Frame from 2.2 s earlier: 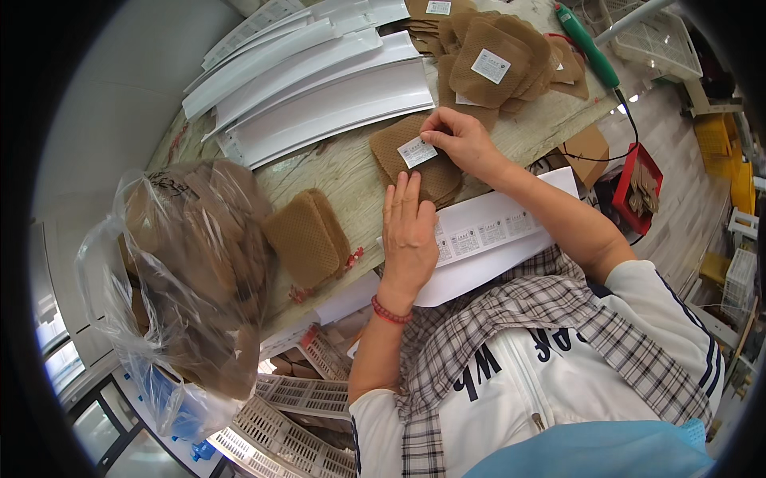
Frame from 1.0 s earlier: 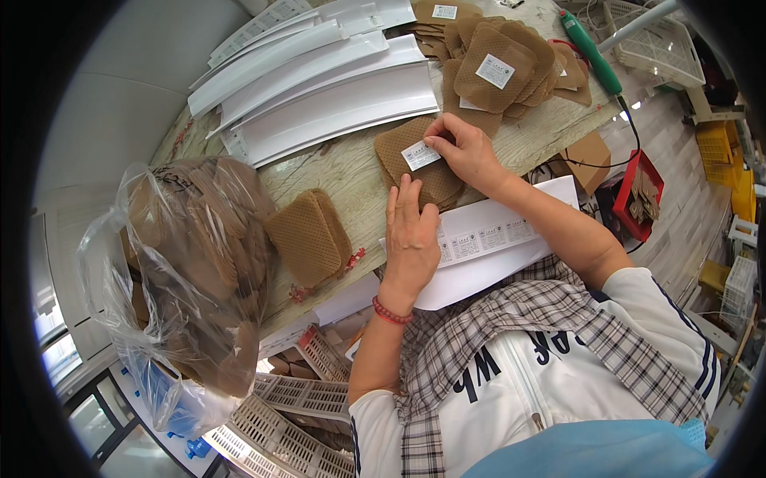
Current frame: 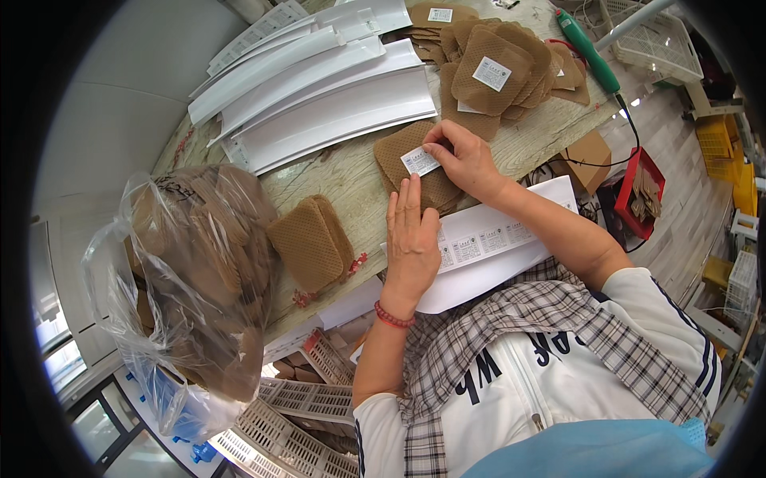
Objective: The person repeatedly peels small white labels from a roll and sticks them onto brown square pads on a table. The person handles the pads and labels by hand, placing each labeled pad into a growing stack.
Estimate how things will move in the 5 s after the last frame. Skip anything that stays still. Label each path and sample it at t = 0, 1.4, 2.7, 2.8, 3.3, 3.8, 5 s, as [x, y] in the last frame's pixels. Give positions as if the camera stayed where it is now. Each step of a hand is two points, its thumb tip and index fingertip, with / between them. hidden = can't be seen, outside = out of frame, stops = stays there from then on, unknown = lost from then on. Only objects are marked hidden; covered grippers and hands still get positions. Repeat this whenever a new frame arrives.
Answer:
small white label: [420, 161] [419, 160] [407, 157] [405, 160] [409, 136] [475, 88] [475, 88]
brown square mesh pad: [412, 158] [412, 158] [407, 159] [406, 160] [409, 142] [472, 90] [472, 90]
small white label: hidden hidden hidden hidden hidden [417, 225] [428, 212]
long white label sheet: [490, 241] [490, 241] [490, 241] [490, 241] [490, 241] [469, 242] [469, 253]
left hand: [434, 222]/[431, 221] [433, 222]/[429, 223] [420, 221]/[417, 220] [418, 222]/[415, 222] [414, 226]/[410, 228] [407, 226]/[404, 227] [399, 244]/[398, 244]
right hand: [427, 146]/[433, 142] [425, 144]/[430, 140] [416, 132]/[418, 117] [414, 133]/[414, 119] [420, 101]/[419, 97] [420, 229]/[416, 216] [442, 202]/[439, 200]

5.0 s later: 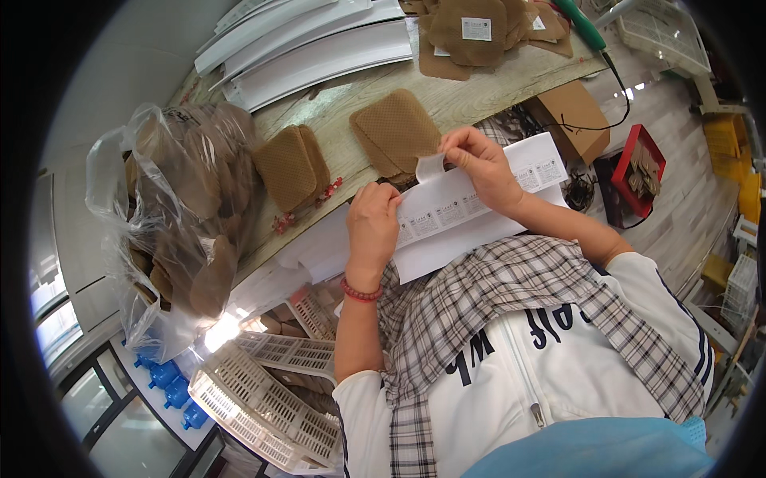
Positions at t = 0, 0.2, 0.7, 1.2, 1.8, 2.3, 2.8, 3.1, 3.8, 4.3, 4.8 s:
small white label: [430, 167] [416, 128] [416, 135] [415, 138] [414, 140] [412, 135] [423, 81] [484, 31] stops
brown square mesh pad: [396, 129] [396, 129] [396, 129] [396, 129] [396, 129] [396, 129] [425, 80] [479, 32] stops
small white label: hidden hidden hidden hidden hidden hidden hidden hidden hidden [392, 212] [403, 224]
long white label sheet: [469, 207] [486, 207] [486, 207] [486, 207] [486, 207] [486, 207] [486, 207] [486, 207] [467, 197] [470, 200] [479, 202]
left hand: [396, 200]/[395, 201] [405, 187]/[405, 186] [411, 191]/[413, 189] [412, 192]/[413, 190] [409, 196]/[413, 197] [407, 191]/[410, 193] [401, 177]/[397, 178] [397, 177]/[394, 177] [375, 200]/[377, 201] [375, 206]/[385, 212] [400, 215]/[401, 216]
right hand: [445, 157]/[443, 156] [422, 112]/[423, 113] [422, 118]/[425, 117] [422, 121]/[423, 117] [423, 125]/[424, 118] [426, 105]/[425, 85] [430, 54]/[435, 51] [433, 86]/[431, 60] [407, 199]/[397, 195] [407, 217]/[407, 213] [418, 237]/[415, 233]

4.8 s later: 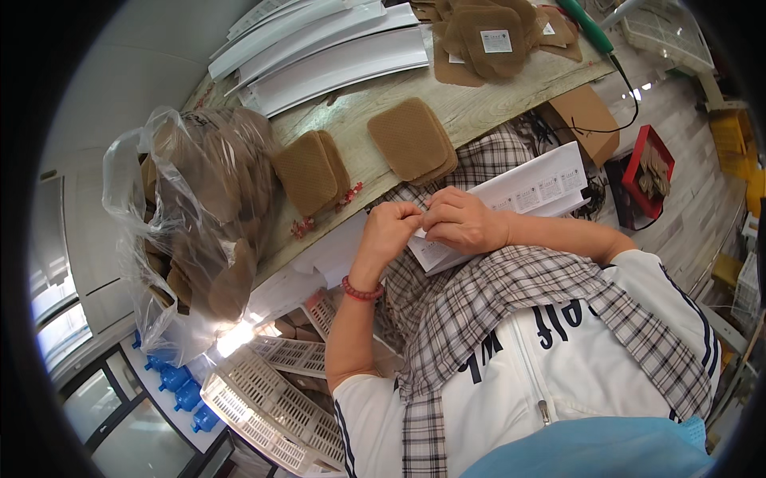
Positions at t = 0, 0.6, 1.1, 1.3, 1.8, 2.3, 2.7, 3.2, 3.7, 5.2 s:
small white label: [421, 227] [421, 138] [418, 141] [419, 141] [420, 141] [420, 144] [419, 143] [423, 143] [424, 146] [415, 146]
left hand: [418, 219]/[419, 220] [422, 206]/[427, 200] [426, 207]/[431, 201] [427, 209]/[431, 202] [429, 205]/[431, 205] [429, 208]/[433, 206] [429, 209]/[434, 206] [426, 204]/[432, 200] [426, 201]/[432, 196] [436, 204]/[436, 200]
right hand: [435, 240]/[433, 236] [431, 126]/[433, 126] [430, 128]/[435, 124] [431, 127]/[436, 123] [431, 129]/[435, 125] [431, 131]/[436, 126] [431, 129]/[436, 124] [437, 127]/[440, 126] [443, 131]/[445, 128] [422, 128]/[422, 124]

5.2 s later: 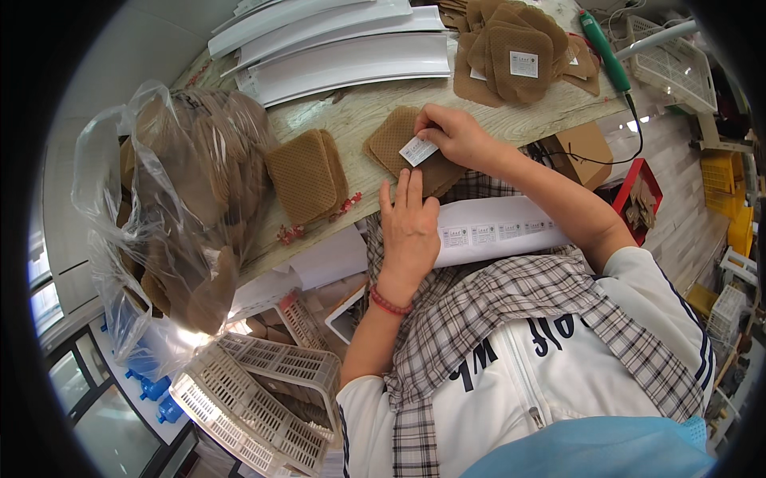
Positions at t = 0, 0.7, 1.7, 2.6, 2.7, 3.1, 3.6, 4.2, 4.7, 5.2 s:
small white label: [418, 151] [416, 149] [419, 151] [421, 149] [421, 149] [421, 149] [417, 140] [525, 78] stops
brown square mesh pad: [410, 148] [410, 148] [410, 148] [410, 148] [419, 150] [415, 146] [418, 139] [522, 82] stops
long white label sheet: [491, 232] [491, 232] [491, 232] [491, 232] [491, 232] [491, 232] [491, 232] [441, 210] [429, 231] [429, 231]
left hand: [427, 211]/[428, 207] [427, 210]/[429, 209] [428, 212]/[429, 209] [417, 208]/[419, 207] [415, 206]/[415, 206] [405, 196]/[406, 197] [400, 191]/[400, 192] [351, 216]/[352, 218] [398, 233]/[389, 194] [373, 227]/[376, 218]
right hand: [421, 134]/[422, 129] [421, 137]/[422, 132] [418, 141]/[421, 134] [407, 123]/[409, 111] [406, 121]/[410, 112] [398, 107]/[409, 103] [389, 107]/[388, 85] [465, 145]/[448, 107] [454, 196]/[429, 172] [458, 193]/[438, 165]

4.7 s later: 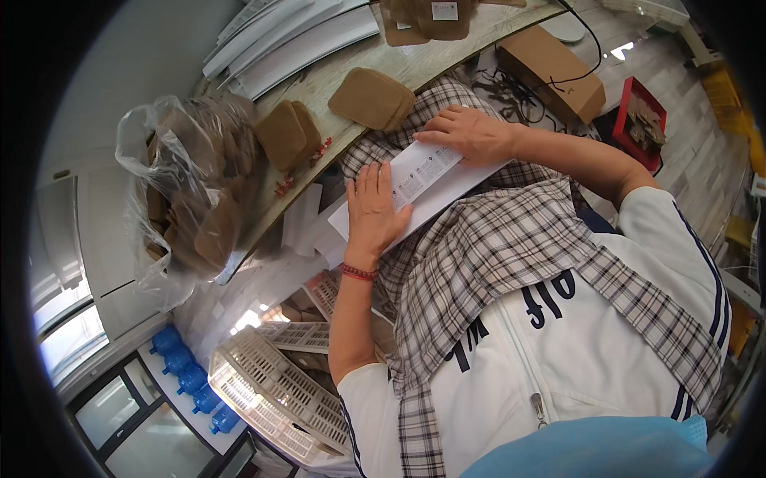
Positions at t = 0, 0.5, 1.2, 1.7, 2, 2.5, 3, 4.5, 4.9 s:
small white label: hidden hidden hidden hidden [437, 159] [444, 159] [457, 157] [403, 116] [401, 117]
long white label sheet: [416, 189] [418, 190] [422, 193] [406, 219] [398, 216] [389, 213] [387, 220] [379, 212] [379, 212]
left hand: [401, 201]/[385, 162] [374, 197]/[376, 188] [387, 206]/[380, 187] [387, 209]/[387, 204] [407, 174]/[407, 175] [415, 169]/[414, 170] [418, 175]/[415, 176] [421, 164]/[420, 169] [419, 165]/[420, 168]
right hand: [453, 157]/[422, 136] [455, 153]/[431, 128] [450, 154]/[446, 142] [431, 181]/[436, 163] [438, 158]/[435, 148] [454, 149]/[449, 142] [463, 139]/[463, 136] [400, 100]/[402, 94] [400, 102]/[401, 95]

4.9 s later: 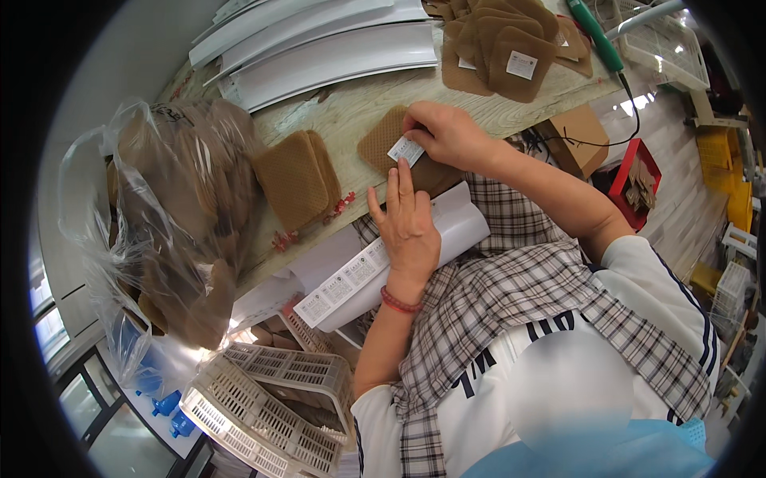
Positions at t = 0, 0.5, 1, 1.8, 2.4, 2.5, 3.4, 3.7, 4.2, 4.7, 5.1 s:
small white label: [406, 151] [406, 150] [398, 141] [480, 52] [490, 53] stops
brown square mesh pad: [401, 147] [401, 147] [402, 143] [483, 57] stops
small white label: hidden hidden hidden hidden hidden hidden [434, 211] [464, 214] [406, 147] stops
long white label sheet: [390, 257] [390, 257] [390, 257] [395, 236] [403, 255] [402, 255] [401, 256] [406, 252] [394, 250] stops
left hand: [422, 203]/[422, 205] [421, 203]/[422, 206] [412, 194]/[411, 195] [415, 185]/[411, 184] [426, 191]/[425, 195] [427, 192]/[426, 194] [413, 211]/[410, 214] [417, 217]/[415, 218] [421, 210]/[421, 212] stops
right hand: [409, 135]/[411, 127] [414, 118]/[402, 100] [398, 115]/[401, 105] [461, 72]/[463, 48] [444, 194]/[442, 191] [446, 196]/[442, 191] [453, 213]/[455, 210] [469, 208]/[473, 203] [410, 134]/[412, 130] stops

